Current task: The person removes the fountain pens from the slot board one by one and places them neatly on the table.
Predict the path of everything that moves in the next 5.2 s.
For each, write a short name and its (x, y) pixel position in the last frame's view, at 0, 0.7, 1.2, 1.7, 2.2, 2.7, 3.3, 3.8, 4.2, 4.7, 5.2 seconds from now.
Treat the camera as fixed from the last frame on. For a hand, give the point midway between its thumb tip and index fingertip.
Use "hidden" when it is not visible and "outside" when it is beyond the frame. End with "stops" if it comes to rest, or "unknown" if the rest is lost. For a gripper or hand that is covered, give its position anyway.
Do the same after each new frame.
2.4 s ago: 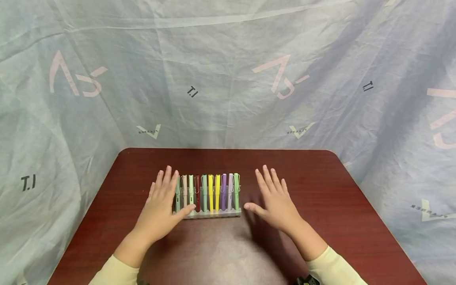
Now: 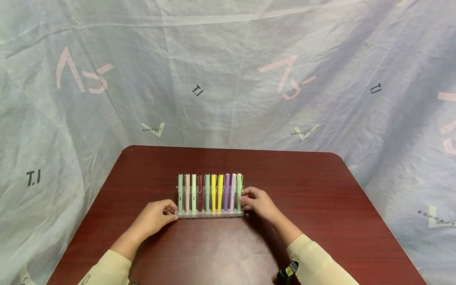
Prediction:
light green fountain pen: (239, 192) (252, 188) (250, 204) (249, 204) (251, 204) (256, 217) stops
pale lilac fountain pen: (233, 192) (233, 192) (233, 192) (233, 192) (233, 192) (233, 192) (233, 193) (246, 185) (255, 196) (252, 205) (252, 204)
right hand: (242, 198) (253, 191) (253, 205) (251, 205) (252, 205) (240, 198) (235, 198) (247, 189) (256, 198) (254, 206) (253, 206)

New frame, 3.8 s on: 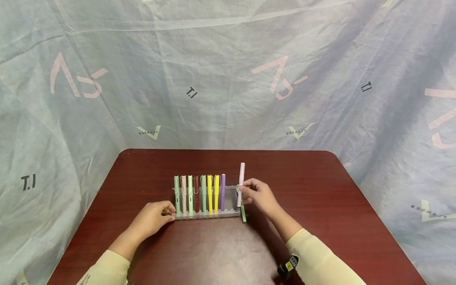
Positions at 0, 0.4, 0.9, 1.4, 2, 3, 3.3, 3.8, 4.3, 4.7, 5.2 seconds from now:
pale lilac fountain pen: (241, 184) (250, 195) (248, 203) (247, 203) (248, 210) stops
purple fountain pen: (222, 192) (222, 192) (222, 192) (222, 192) (222, 192) (223, 192) (224, 193) (234, 189) (251, 189) (255, 199) (252, 203)
right hand: (242, 188) (252, 198) (250, 205) (250, 205) (244, 195) (224, 197) (225, 198) (235, 191) (252, 190) (257, 200) (254, 204)

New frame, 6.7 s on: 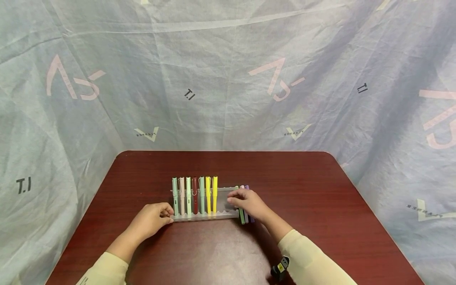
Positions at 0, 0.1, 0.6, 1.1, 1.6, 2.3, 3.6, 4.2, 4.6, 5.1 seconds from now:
yellow fountain pen: (215, 195) (215, 195) (215, 195) (218, 192) (225, 192) (240, 191) (256, 203) (256, 204) (257, 199) (257, 199)
right hand: (230, 198) (226, 199) (216, 201) (219, 197) (226, 197) (241, 195) (257, 204) (257, 205) (256, 197) (229, 197)

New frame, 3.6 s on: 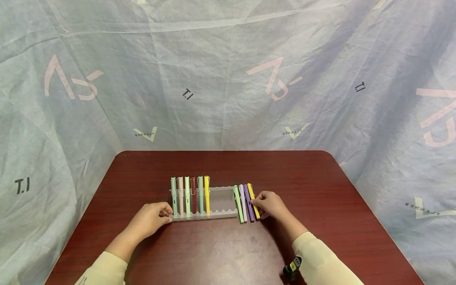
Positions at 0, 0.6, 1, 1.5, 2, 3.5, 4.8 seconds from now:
yellow fountain pen: (207, 195) (207, 195) (207, 195) (207, 195) (207, 194) (231, 192) (260, 199)
right hand: (256, 203) (256, 204) (255, 196) (228, 197) (209, 200) (231, 196) (260, 202)

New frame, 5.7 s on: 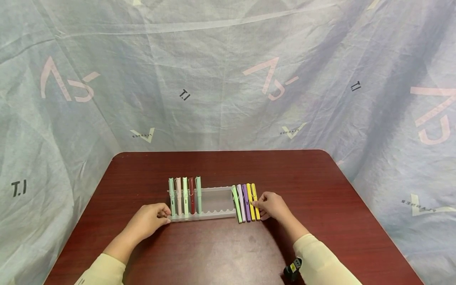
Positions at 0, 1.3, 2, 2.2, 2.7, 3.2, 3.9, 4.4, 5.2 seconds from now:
sage green fountain pen: (199, 195) (199, 195) (199, 195) (199, 195) (199, 196) (201, 195) (213, 194) (227, 192) (252, 188)
right hand: (258, 205) (229, 198) (206, 200) (202, 199) (199, 202) (202, 201) (213, 198) (228, 196) (253, 191)

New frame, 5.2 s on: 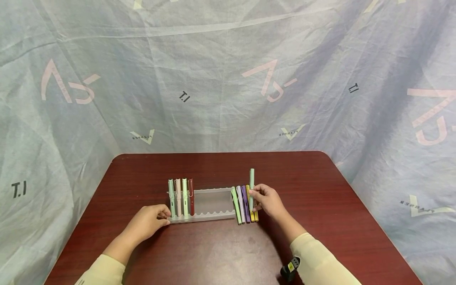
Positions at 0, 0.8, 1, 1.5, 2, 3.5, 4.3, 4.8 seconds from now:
sage green fountain pen: (252, 189) (261, 200) stops
right hand: (252, 192) (261, 202) (261, 203) (261, 204) (261, 204) (216, 198) (195, 202) (193, 203)

